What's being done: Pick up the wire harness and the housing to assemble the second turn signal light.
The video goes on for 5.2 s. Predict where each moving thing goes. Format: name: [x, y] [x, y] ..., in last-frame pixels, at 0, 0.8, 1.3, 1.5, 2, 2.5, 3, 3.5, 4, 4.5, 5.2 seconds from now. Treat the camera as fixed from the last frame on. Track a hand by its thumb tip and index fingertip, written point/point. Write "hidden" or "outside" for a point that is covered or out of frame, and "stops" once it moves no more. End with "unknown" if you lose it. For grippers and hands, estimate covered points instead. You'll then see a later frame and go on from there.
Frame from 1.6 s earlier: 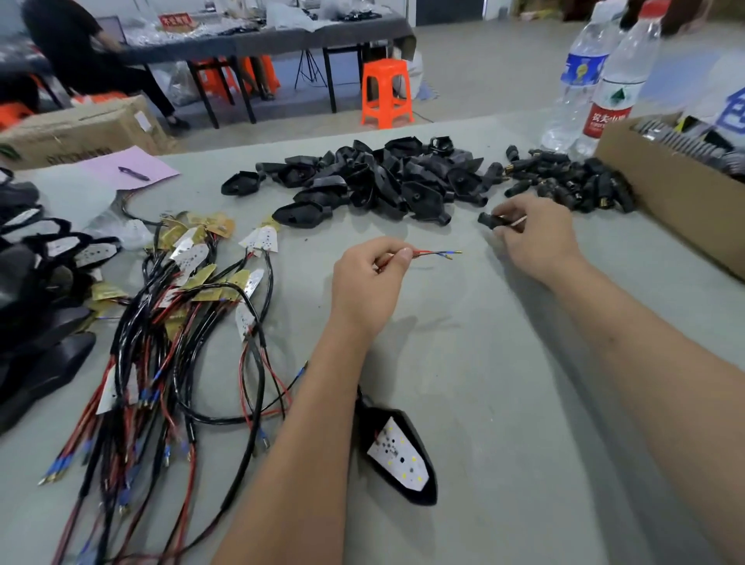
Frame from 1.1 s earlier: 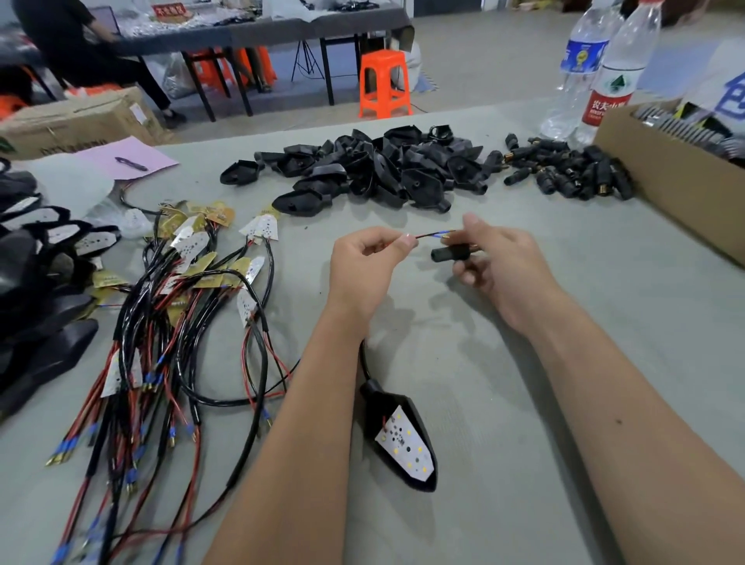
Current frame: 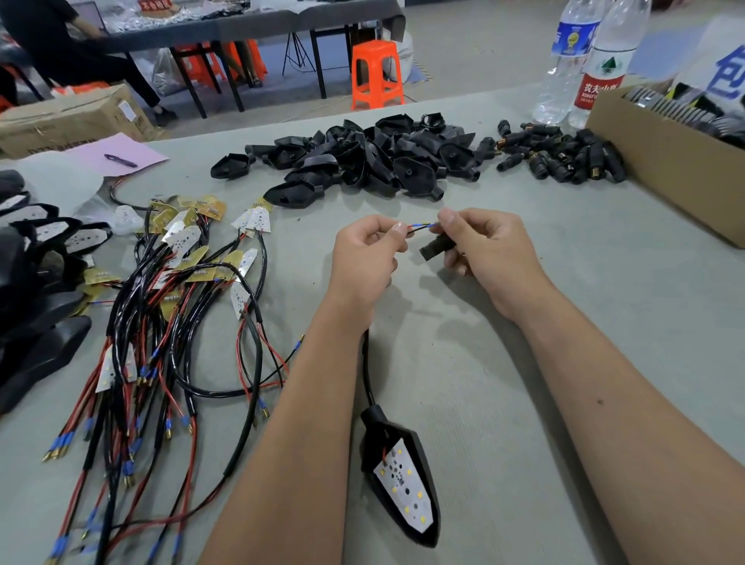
black turn signal housing with LED board and wires: [400, 478] [401, 489] [402, 503] [403, 502] [404, 502] [403, 502] [400, 504] [399, 503] [400, 480] stops
black rubber mounting stem: [438, 246] [431, 253] [445, 226] [444, 225] [449, 228] [433, 239] [432, 236] [449, 216] [443, 221] [434, 231] [433, 227]
left hand: [396, 230]/[408, 238] [422, 237]/[422, 253] [408, 238]/[410, 244] [407, 236]/[404, 242] [404, 240]/[405, 237] [406, 249]/[401, 245] [407, 243]/[402, 241] [416, 248]/[401, 237] [403, 240]/[379, 233] [419, 245]/[392, 235] [411, 248]/[387, 237]
right hand: [442, 210]/[432, 231] [435, 230]/[434, 244] [458, 218]/[452, 219] [458, 220]/[451, 219] [463, 225]/[455, 219] [446, 232]/[442, 224] [442, 229]/[447, 213] [463, 214]/[468, 198] [457, 218]/[462, 200] [444, 221]/[449, 217] [459, 209]/[442, 209]

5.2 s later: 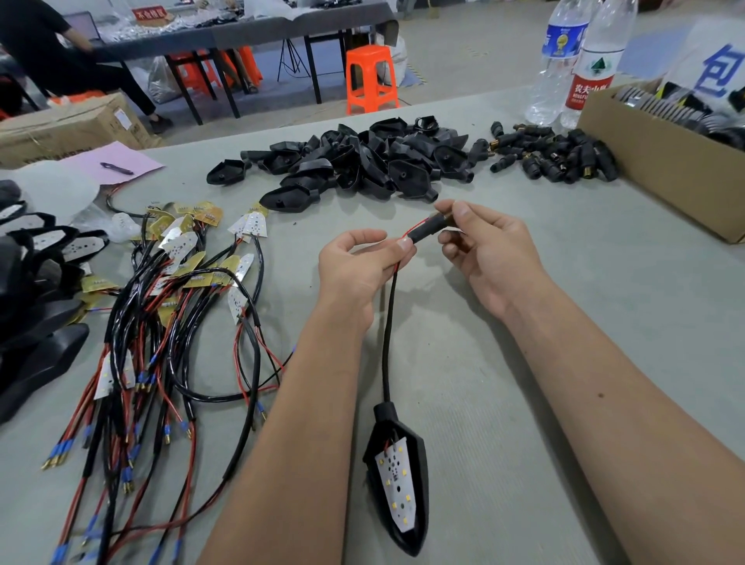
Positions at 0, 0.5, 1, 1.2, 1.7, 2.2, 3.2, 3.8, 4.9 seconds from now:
black turn signal housing with LED board and wires: [397, 480] [398, 483] [405, 507] [405, 507] [404, 508] [403, 505] [403, 489] [407, 484] [410, 480]
black rubber mounting stem: [427, 228] [432, 242] [439, 238] [455, 229] [451, 229] [429, 233] [446, 226] [452, 223] [455, 222]
left hand: [406, 249]/[382, 239] [374, 263]/[387, 225] [372, 240]/[389, 233] [395, 248]/[401, 246] [400, 280]/[383, 267] [408, 255]/[379, 244] [344, 199]/[369, 207] [408, 236]/[409, 246] [417, 238]/[417, 249]
right hand: [453, 210]/[436, 211] [467, 208]/[447, 216] [451, 217]/[444, 216] [469, 212]/[462, 211] [465, 212]/[460, 211] [443, 220]/[442, 219] [468, 206]/[453, 205] [473, 205]/[459, 206] [476, 204]/[463, 206]

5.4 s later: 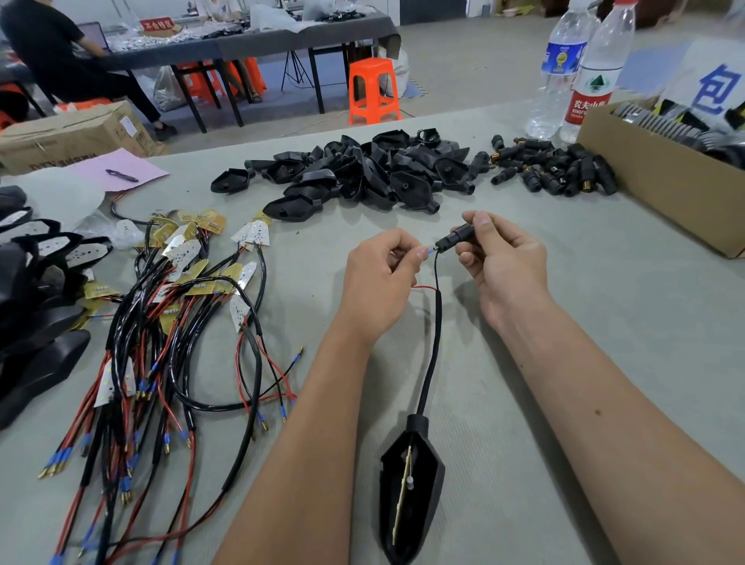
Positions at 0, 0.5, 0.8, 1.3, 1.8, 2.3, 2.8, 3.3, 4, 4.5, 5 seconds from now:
black turn signal housing with LED board and wires: [411, 490] [413, 491] [413, 492] [415, 497] [415, 496] [413, 492] [411, 480] [385, 457] [363, 428] [363, 426] [362, 437]
black rubber mounting stem: [455, 238] [456, 235] [456, 234] [452, 236] [444, 242] [442, 241] [445, 236] [446, 253] [441, 253] [434, 249] [427, 255]
left hand: [417, 252]/[420, 263] [409, 246]/[414, 249] [408, 257]/[415, 252] [412, 261]/[413, 261] [406, 264]/[417, 260] [408, 268]/[415, 269] [418, 270]/[421, 259] [428, 286]/[422, 270] [420, 286]/[414, 264] [412, 277]/[417, 270] [424, 279]/[413, 269]
right hand: [476, 219]/[463, 220] [476, 217]/[464, 218] [477, 217]/[465, 217] [471, 217]/[461, 218] [458, 222]/[454, 218] [454, 221]/[461, 228] [461, 219]/[473, 230] [493, 210]/[478, 221] [483, 216]/[485, 222] [454, 221]/[451, 230] [448, 227]/[445, 231]

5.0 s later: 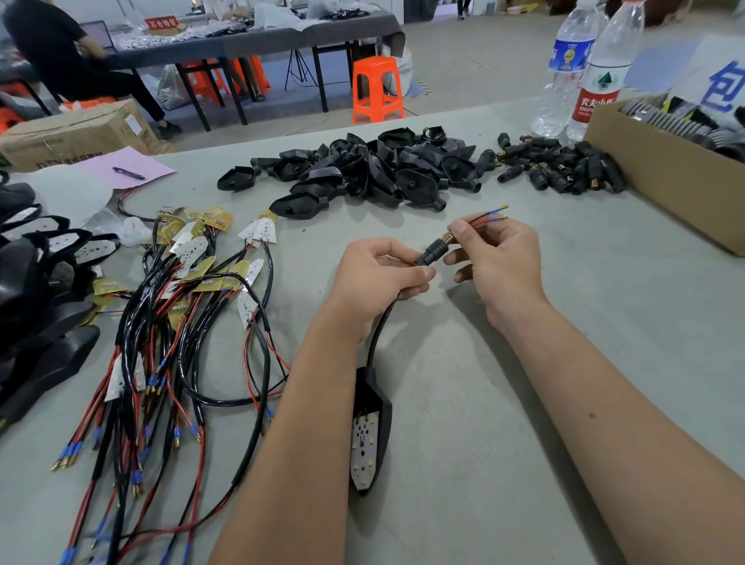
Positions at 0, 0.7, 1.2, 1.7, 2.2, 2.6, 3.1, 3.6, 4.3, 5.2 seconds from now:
black turn signal housing with LED board and wires: [369, 433] [366, 415] [370, 397] [371, 398] [361, 403] [362, 394] [359, 397] [360, 390] stops
black rubber mounting stem: [434, 252] [441, 250] [450, 252] [443, 251] [445, 241] [445, 242] [444, 240] [444, 244] [436, 246] [433, 247]
left hand: [431, 276]/[421, 266] [408, 281]/[419, 267] [422, 278]/[420, 266] [416, 278]/[418, 266] [419, 265]/[416, 258] [416, 262]/[409, 257] [412, 259]/[417, 264] [410, 259]/[417, 263] [409, 263]/[414, 264] [410, 265]/[400, 258]
right hand: [456, 224]/[453, 228] [466, 223]/[462, 228] [478, 223]/[475, 233] [455, 228]/[457, 233] [460, 220]/[455, 225] [460, 223]/[460, 227] [463, 222]/[459, 227] [461, 225]/[460, 228] [455, 228]/[456, 227] [467, 216]/[466, 224]

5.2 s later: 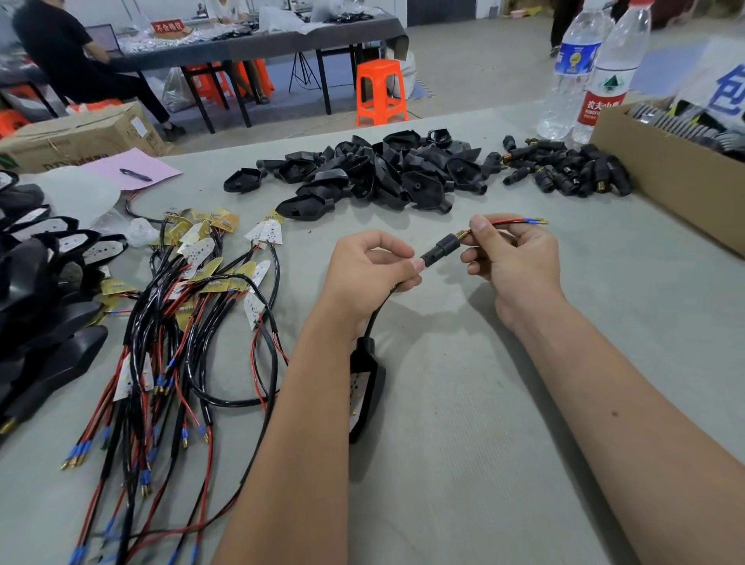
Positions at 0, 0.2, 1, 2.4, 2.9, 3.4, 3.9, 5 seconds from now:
black turn signal housing with LED board and wires: [365, 390] [365, 380] [366, 363] [375, 313] [380, 306] [376, 299] [384, 271] [375, 263]
black rubber mounting stem: [440, 249] [450, 250] [437, 251] [429, 258] [431, 252] [429, 256] [433, 253] [418, 257]
left hand: [416, 267]/[407, 260] [420, 273]/[413, 273] [421, 279]/[409, 267] [409, 266]/[415, 281] [410, 262]/[415, 272] [415, 284]/[405, 274] [423, 286]/[405, 264] [409, 275]/[392, 262]
right hand: [474, 218]/[472, 226] [495, 218]/[491, 225] [457, 227]/[456, 234] [502, 218]/[493, 223] [460, 228]/[460, 228] [457, 227]/[471, 226] [457, 232]/[479, 227] [444, 248]/[467, 239]

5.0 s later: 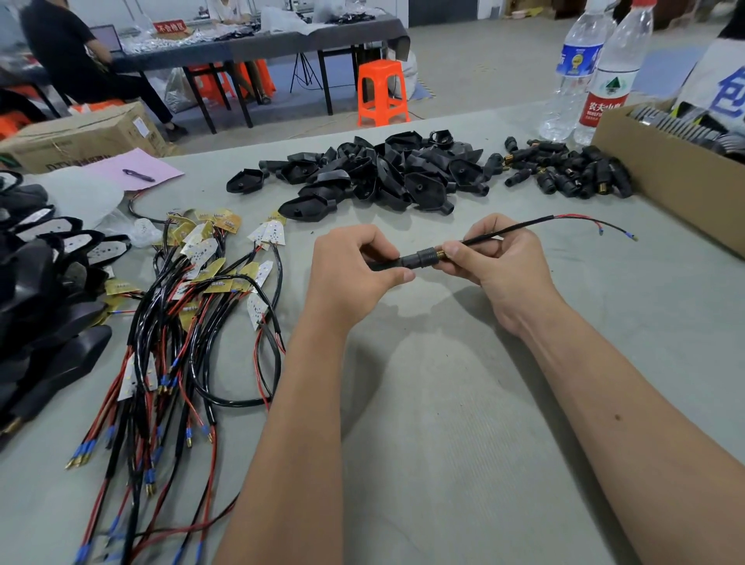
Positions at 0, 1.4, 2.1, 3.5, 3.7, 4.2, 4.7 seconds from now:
black turn signal housing with LED board and wires: [377, 264] [378, 265] [378, 271] [380, 268] [386, 270] [398, 269] [404, 299]
black rubber mounting stem: [420, 259] [423, 258] [421, 258] [429, 261] [426, 263] [429, 260] [440, 257]
left hand: [412, 276]/[394, 263] [411, 285]/[384, 274] [416, 282]/[399, 272] [417, 282]/[420, 261] [416, 283]/[412, 273] [432, 273]/[428, 274] [435, 261]/[436, 275]
right hand: [446, 249]/[469, 241] [449, 245]/[462, 240] [439, 251]/[441, 250] [450, 253]/[448, 256] [443, 256]/[446, 260] [435, 246]/[439, 254] [442, 238]/[445, 256]

